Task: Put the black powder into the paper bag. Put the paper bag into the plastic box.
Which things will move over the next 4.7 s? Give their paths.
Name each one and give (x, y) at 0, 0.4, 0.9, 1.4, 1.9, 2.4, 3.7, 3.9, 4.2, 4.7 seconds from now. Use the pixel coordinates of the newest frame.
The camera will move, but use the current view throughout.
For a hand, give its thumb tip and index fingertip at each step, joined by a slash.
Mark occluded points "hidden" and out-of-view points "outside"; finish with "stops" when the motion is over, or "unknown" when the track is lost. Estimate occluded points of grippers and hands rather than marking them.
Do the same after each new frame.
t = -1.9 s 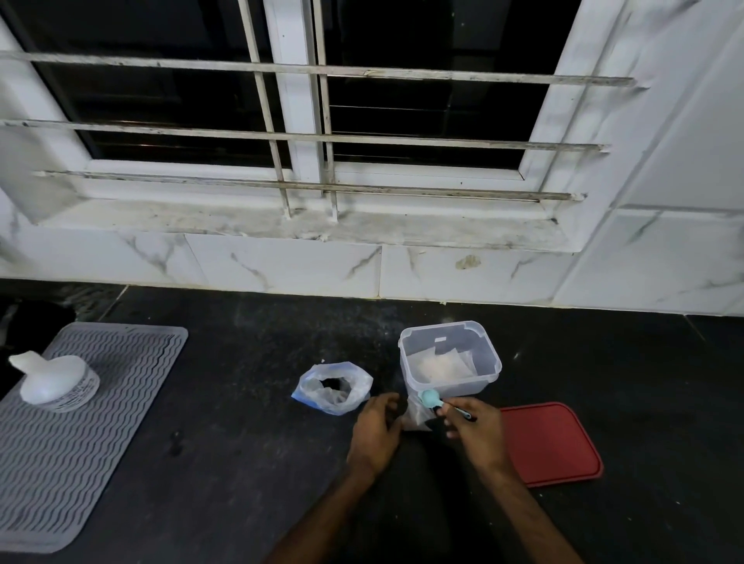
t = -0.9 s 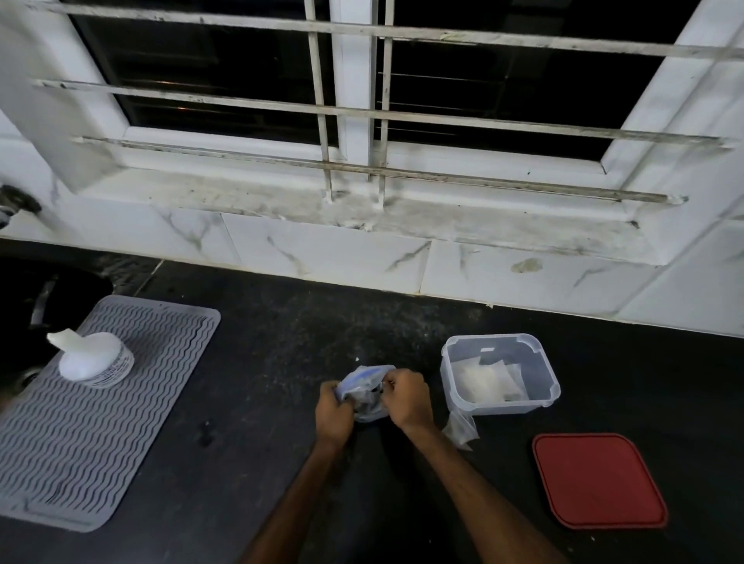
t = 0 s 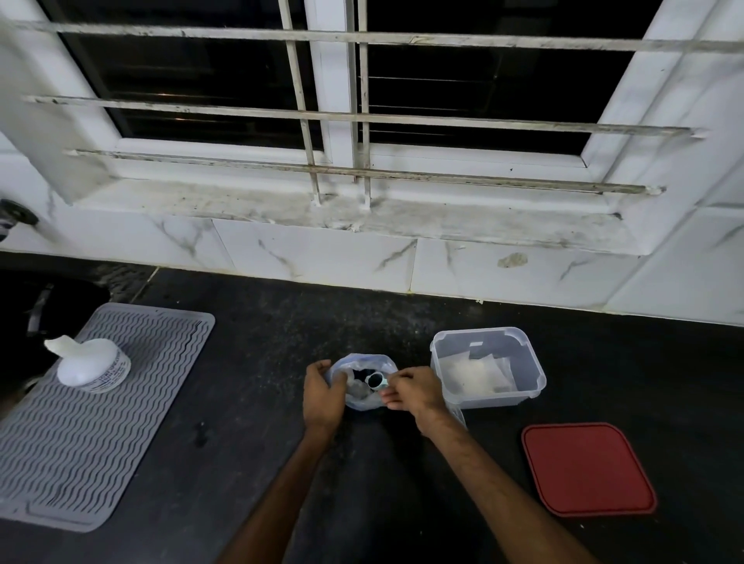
small light blue scoop: (381, 381) (380, 383) (450, 392) (498, 421) (472, 435) (475, 432) (611, 465) stops
small translucent paper bag: (458, 417) (458, 417) (458, 417) (462, 427) (459, 444) (460, 440) (474, 429) (475, 422) (465, 427) (460, 399)
left hand: (342, 372)/(329, 364) (343, 377)/(337, 373) (424, 411)/(400, 386) (477, 428)/(456, 412) (473, 452)/(454, 424) (475, 449)/(457, 422) (454, 413)/(458, 415) (457, 405)/(461, 409) (448, 401)/(452, 407) (445, 375)/(450, 383)
right hand: (392, 375)/(385, 381) (380, 386)/(376, 385) (462, 395)/(455, 392) (500, 421)/(497, 420) (470, 441)/(461, 428) (469, 433)/(462, 421) (547, 434)/(551, 417) (487, 427)/(487, 414) (481, 422)/(481, 420) (483, 393)/(487, 391)

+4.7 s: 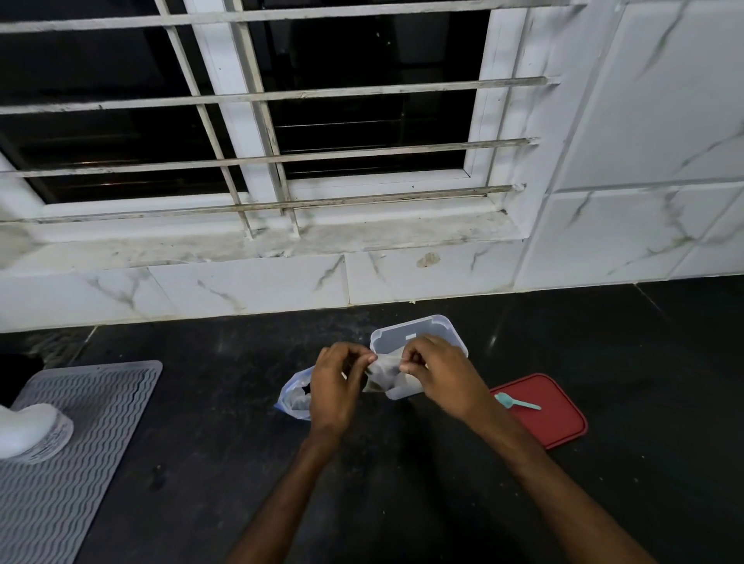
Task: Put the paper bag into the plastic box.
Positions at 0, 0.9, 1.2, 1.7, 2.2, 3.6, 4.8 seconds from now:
small translucent paper bag: (385, 372) (407, 341) (388, 344) (386, 349) (382, 346) (395, 416) (397, 415)
left hand: (369, 355)/(371, 359) (375, 353)/(374, 335) (371, 334)/(372, 330) (375, 328)/(376, 329) (370, 334)/(370, 333) (379, 419)/(376, 409) (364, 396)/(361, 388)
right hand: (403, 364)/(407, 362) (430, 332)/(422, 333) (413, 332)/(411, 331) (382, 328)/(383, 327) (383, 334)/(387, 331) (401, 402)/(401, 405) (407, 352)/(402, 351)

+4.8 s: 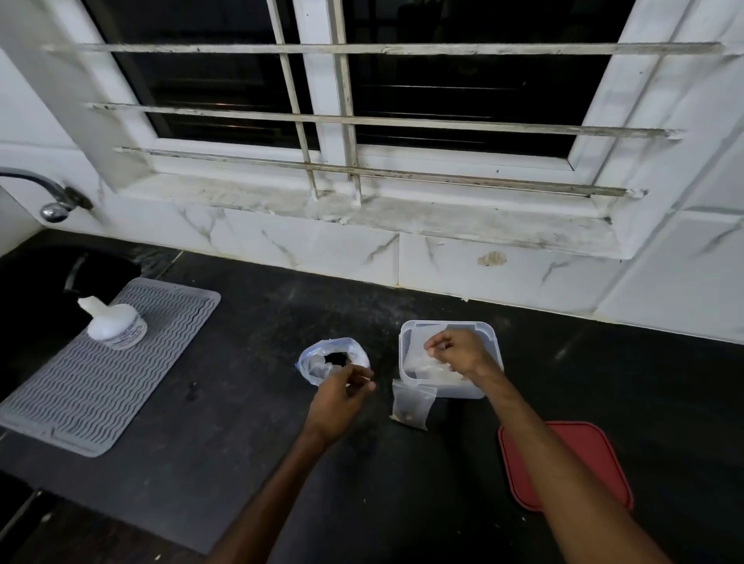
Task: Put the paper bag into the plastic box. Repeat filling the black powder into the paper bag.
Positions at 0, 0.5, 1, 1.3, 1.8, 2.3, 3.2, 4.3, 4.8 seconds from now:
small translucent paper bag: (428, 354) (432, 351) (400, 368) (368, 366) (318, 345) (311, 358) (303, 380) (392, 418) (401, 420)
left hand: (373, 385)/(372, 376) (413, 365)/(415, 371) (397, 365)/(388, 378) (370, 359)/(358, 379) (339, 346)/(318, 367) (336, 351)/(323, 375) (364, 374)/(373, 349) (420, 425)/(390, 395) (426, 426)/(380, 384)
right hand: (435, 353)/(429, 350) (430, 360)/(428, 355) (404, 357)/(408, 346) (387, 350)/(393, 334) (347, 358)/(338, 337) (362, 372)/(342, 343) (349, 396)/(334, 386) (542, 437)/(551, 420) (550, 450)/(550, 448)

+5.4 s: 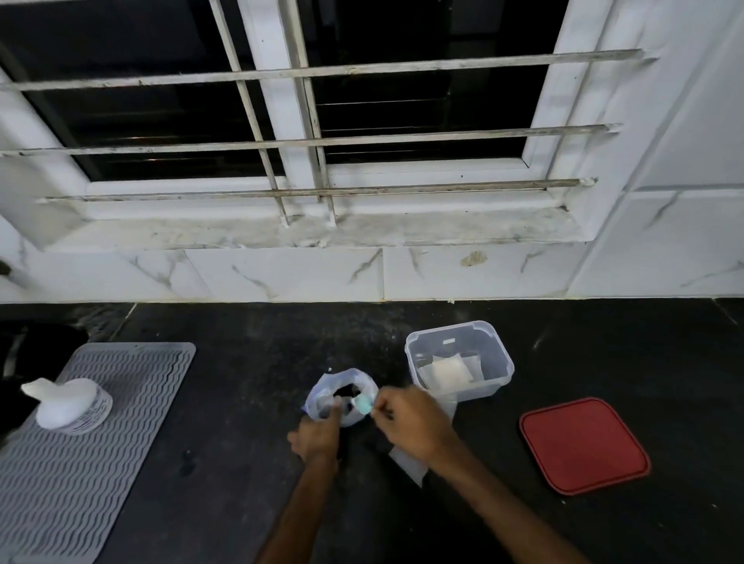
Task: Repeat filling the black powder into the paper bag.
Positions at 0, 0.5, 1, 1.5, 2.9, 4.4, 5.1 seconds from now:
small light blue scoop: (365, 405) (357, 402) (350, 400) (339, 405) (337, 407) (472, 418) (462, 450)
blue-white plastic bag of black powder: (342, 397) (326, 408) (336, 405) (331, 404) (329, 407) (309, 415) (309, 415)
small translucent paper bag: (408, 464) (408, 464) (408, 464) (408, 464) (408, 464) (441, 456) (454, 460)
left hand: (340, 402)/(317, 423) (305, 403)/(303, 405) (317, 394)/(324, 393) (311, 389)/(313, 390) (323, 396)/(310, 384) (449, 462)/(424, 430) (467, 452)/(449, 428)
right hand: (372, 409)/(375, 408) (350, 398)/(357, 391) (349, 400)/(356, 408) (349, 409)/(353, 417) (341, 406)/(344, 417) (482, 420)/(477, 430) (471, 445)/(453, 438)

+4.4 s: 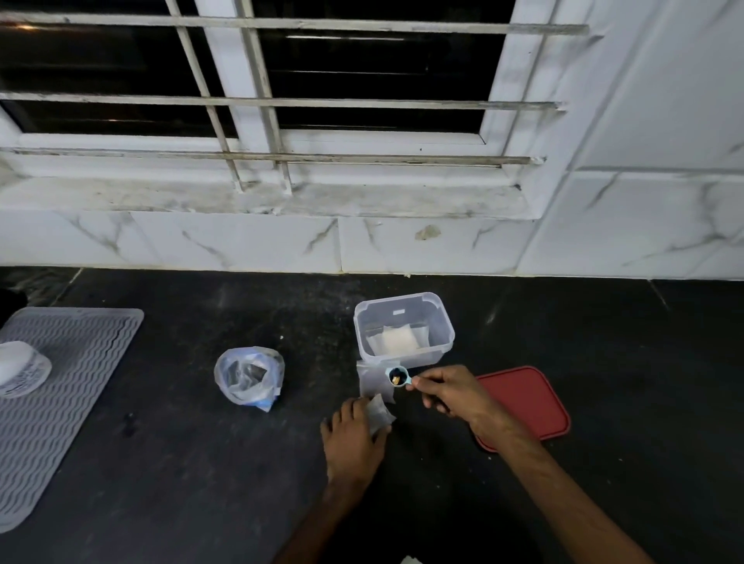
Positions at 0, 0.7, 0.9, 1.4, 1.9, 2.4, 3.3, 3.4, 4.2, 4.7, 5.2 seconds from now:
small light blue scoop: (405, 379) (392, 408) (389, 398) (397, 371) (263, 370) (268, 372) (269, 380) (267, 381) (378, 362) (391, 378) (396, 372)
small translucent paper bag: (378, 416) (390, 419) (389, 418) (383, 401) (380, 396) (380, 396) (380, 396) (380, 396) (376, 398) (382, 397) (385, 396)
left hand: (386, 422)/(366, 394) (400, 411)/(385, 389) (403, 415)/(382, 387) (379, 406)/(375, 368) (250, 382)/(206, 407) (240, 381)/(233, 384) (240, 382)/(241, 374) (235, 379)/(234, 373) (360, 389)/(358, 380) (366, 391)/(368, 383) (363, 390)/(369, 378)
right hand: (414, 381)/(410, 390) (402, 404)/(387, 398) (395, 396)/(389, 388) (408, 375)/(404, 373) (266, 368)/(270, 367) (278, 366)/(281, 369) (275, 381)/(276, 393) (273, 380)/(273, 391) (386, 366)/(386, 373) (395, 379)/(394, 376) (403, 372)/(401, 368)

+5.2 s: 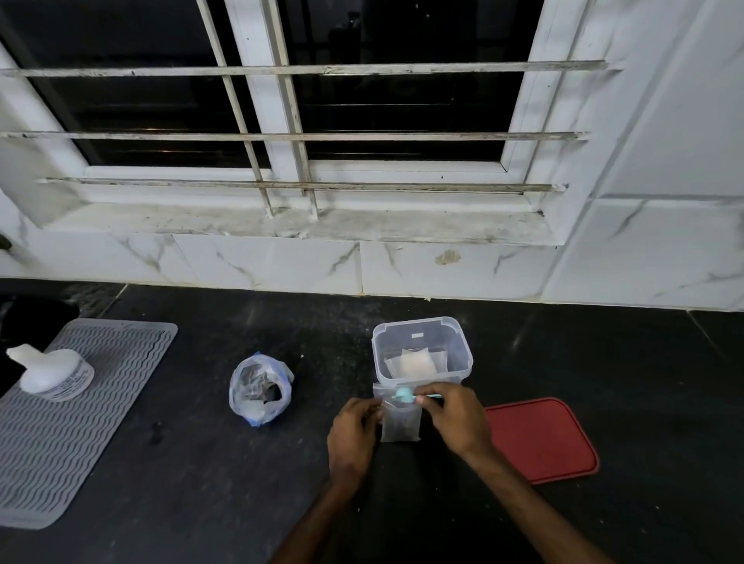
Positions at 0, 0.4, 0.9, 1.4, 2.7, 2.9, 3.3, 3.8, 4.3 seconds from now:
small light blue scoop: (410, 397) (379, 380) (275, 390) (276, 379) hidden hidden hidden hidden (287, 378)
blue-white plastic bag of black powder: (260, 390) (260, 390) (265, 390) (261, 373) (282, 378) (282, 377) (272, 374) (284, 380) (286, 380)
left hand: (378, 413)/(384, 401) (285, 397)/(273, 394) (257, 408)/(253, 422) (249, 379)/(240, 385) (263, 388)/(263, 361) (271, 380)/(262, 359) (252, 373)/(260, 366) (268, 376)/(265, 377) (270, 376)/(271, 377)
right hand: (418, 397)/(416, 392) (390, 383)/(386, 383) (289, 389)/(289, 384) (282, 379)/(287, 380) (288, 378)/(296, 379) (290, 380)/(297, 385) (292, 376)/(295, 379) (290, 370)/(295, 382) (297, 380)/(289, 394)

